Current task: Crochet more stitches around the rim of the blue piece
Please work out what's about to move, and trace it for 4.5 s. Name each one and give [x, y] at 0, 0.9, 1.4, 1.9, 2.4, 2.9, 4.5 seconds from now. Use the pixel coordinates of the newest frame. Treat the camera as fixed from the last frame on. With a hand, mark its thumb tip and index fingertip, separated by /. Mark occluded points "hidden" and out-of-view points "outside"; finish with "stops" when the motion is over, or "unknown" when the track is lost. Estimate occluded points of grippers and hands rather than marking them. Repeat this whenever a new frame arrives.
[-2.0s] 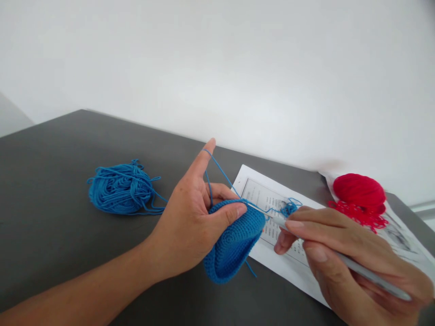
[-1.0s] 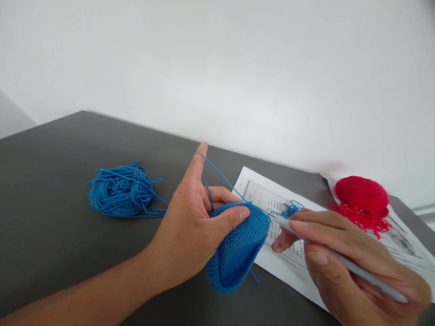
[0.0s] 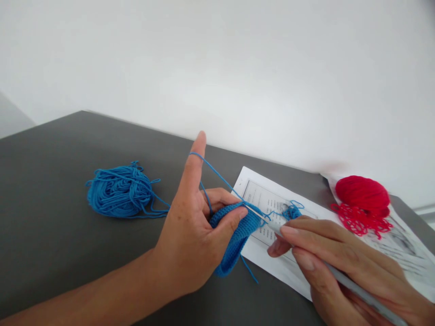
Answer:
blue crocheted piece with orange stitch marker: [233, 238] [229, 258] [230, 253] [228, 242] [225, 239] [225, 240] [234, 284]
grey crochet hook: [318, 261] [289, 257] [282, 259] [285, 267] [288, 274] [331, 285] hidden
left hand: [250, 211]/[196, 138] [270, 222]/[223, 165] [261, 217]/[215, 154] [246, 206]/[212, 150] [239, 203]/[202, 142] [241, 217]/[218, 144] [303, 249]/[228, 132]
right hand: [297, 250]/[281, 236] [283, 266]/[258, 251] [278, 288]/[245, 249] [268, 282]/[247, 262] [269, 289]/[245, 267] [301, 270]/[276, 255] unknown

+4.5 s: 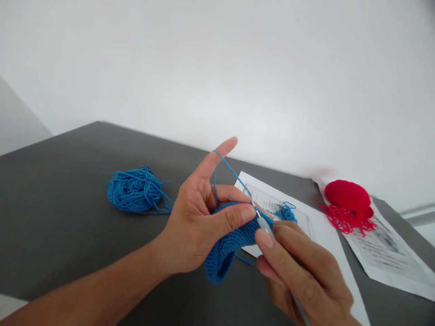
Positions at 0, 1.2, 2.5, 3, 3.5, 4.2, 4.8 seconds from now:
blue crocheted piece with orange stitch marker: [231, 241] [250, 195] [243, 274] [221, 265] [193, 236] hidden [230, 253]
grey crochet hook: hidden [276, 163] [175, 287] hidden hidden hidden [156, 246]
blue yarn ball: [135, 191] [135, 191] [135, 191] [135, 191] [155, 191] [188, 190] [390, 299]
left hand: [270, 208]/[227, 141] [253, 158]/[242, 133] [276, 227]/[256, 147] unknown

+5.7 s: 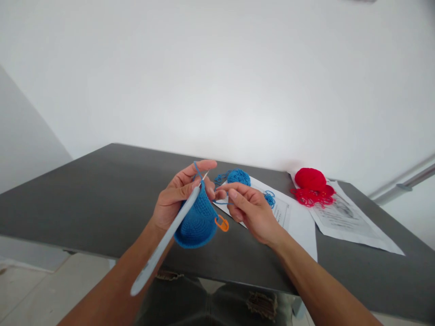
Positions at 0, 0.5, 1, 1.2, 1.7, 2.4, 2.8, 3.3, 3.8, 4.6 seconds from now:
blue crocheted piece with orange stitch marker: [198, 220] [209, 246] [214, 241] [214, 235] [192, 204] [213, 208] [213, 206] [219, 193] [216, 187] [210, 190]
grey crochet hook: [173, 228] [189, 250] [198, 249] [203, 236] [172, 198] [213, 199] [226, 203] [239, 192] [238, 180] [230, 187]
left hand: [205, 183]/[213, 166] [222, 208]/[234, 195] [225, 205]/[234, 195] [224, 201]/[230, 188] [194, 178]/[198, 160] [217, 182]/[212, 173] [219, 178]/[213, 167] [229, 171]/[224, 155] [223, 171]/[220, 159] [221, 173]/[217, 162]
right hand: [225, 191]/[215, 197] [216, 192]/[214, 194] [218, 191]/[227, 199] [220, 190]/[225, 198] [224, 205]/[226, 212] [238, 191]/[234, 198] [239, 209]/[238, 217] [234, 204]/[243, 175] [230, 182]/[221, 168] [227, 192]/[217, 178]

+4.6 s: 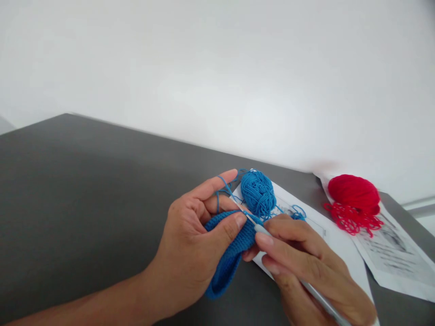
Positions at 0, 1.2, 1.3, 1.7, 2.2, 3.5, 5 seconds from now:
blue crocheted piece with orange stitch marker: [230, 249] [230, 289] [225, 295] [217, 269] [216, 264] [202, 266] [235, 278]
grey crochet hook: [289, 267] [278, 305] [286, 311] [311, 287] [325, 286] [339, 304] [297, 242]
left hand: [257, 215]/[238, 173] [276, 229]/[259, 171] [271, 230]/[263, 172] [254, 217]/[249, 170] [252, 220]/[253, 185] [244, 238]/[257, 214] [277, 244]/[249, 193]
right hand: [266, 256]/[254, 242] [257, 277]/[280, 279] unknown

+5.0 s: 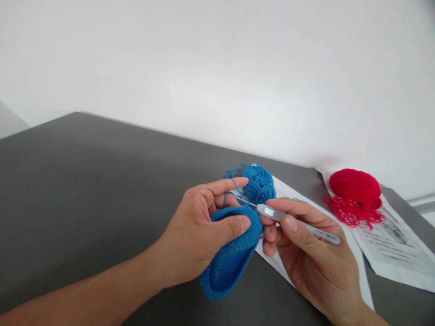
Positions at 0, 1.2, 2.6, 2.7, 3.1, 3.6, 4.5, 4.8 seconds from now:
blue crocheted piece with orange stitch marker: [232, 252] [228, 246] [228, 245] [227, 245] [225, 247] [225, 239] [221, 239] [233, 234]
grey crochet hook: [285, 218] [307, 235] [280, 259] [278, 259] [283, 257] [290, 254] [303, 224] [290, 224]
left hand: [268, 220]/[247, 182] [256, 217]/[244, 181] [256, 201]/[245, 177] [256, 200]/[246, 177] [261, 206]/[255, 178] [257, 203]/[245, 170] [249, 211]/[253, 185] [251, 204]/[251, 176]
right hand: [283, 220]/[277, 204] [285, 230]/[278, 219] [268, 239]/[252, 228] [268, 240]/[252, 228] unknown

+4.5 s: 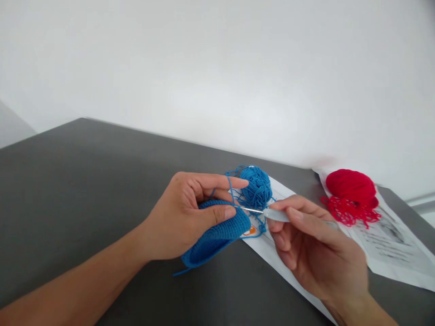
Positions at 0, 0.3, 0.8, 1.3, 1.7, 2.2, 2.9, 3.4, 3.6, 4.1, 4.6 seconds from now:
blue crocheted piece with orange stitch marker: [216, 235] [228, 230] [225, 233] [211, 237] [208, 237] [203, 241] [205, 242] [223, 242] [229, 242] [228, 244] [228, 250]
grey crochet hook: [291, 218] [279, 219] [261, 245] [285, 240] [303, 242] [312, 256] [316, 239] [274, 217] [276, 212] [277, 214] [290, 224]
left hand: [242, 208]/[247, 184] [245, 202]/[245, 176] [251, 196]/[240, 171] [248, 208]/[249, 184] [243, 211]/[245, 191] [242, 220]/[245, 209] [243, 225]/[243, 219] [256, 221]/[250, 210] [264, 228]/[253, 222] [263, 217]/[258, 207] [266, 221]/[251, 192]
right hand: [290, 214]/[279, 209] [272, 212]/[264, 199] [250, 234]/[238, 214] [263, 237]/[263, 215] [278, 239]/[276, 223] [288, 247]/[273, 236] [295, 238]/[286, 223] [277, 214]/[269, 205] [277, 214]/[271, 201] [275, 215]/[271, 200] [284, 228]/[276, 213]

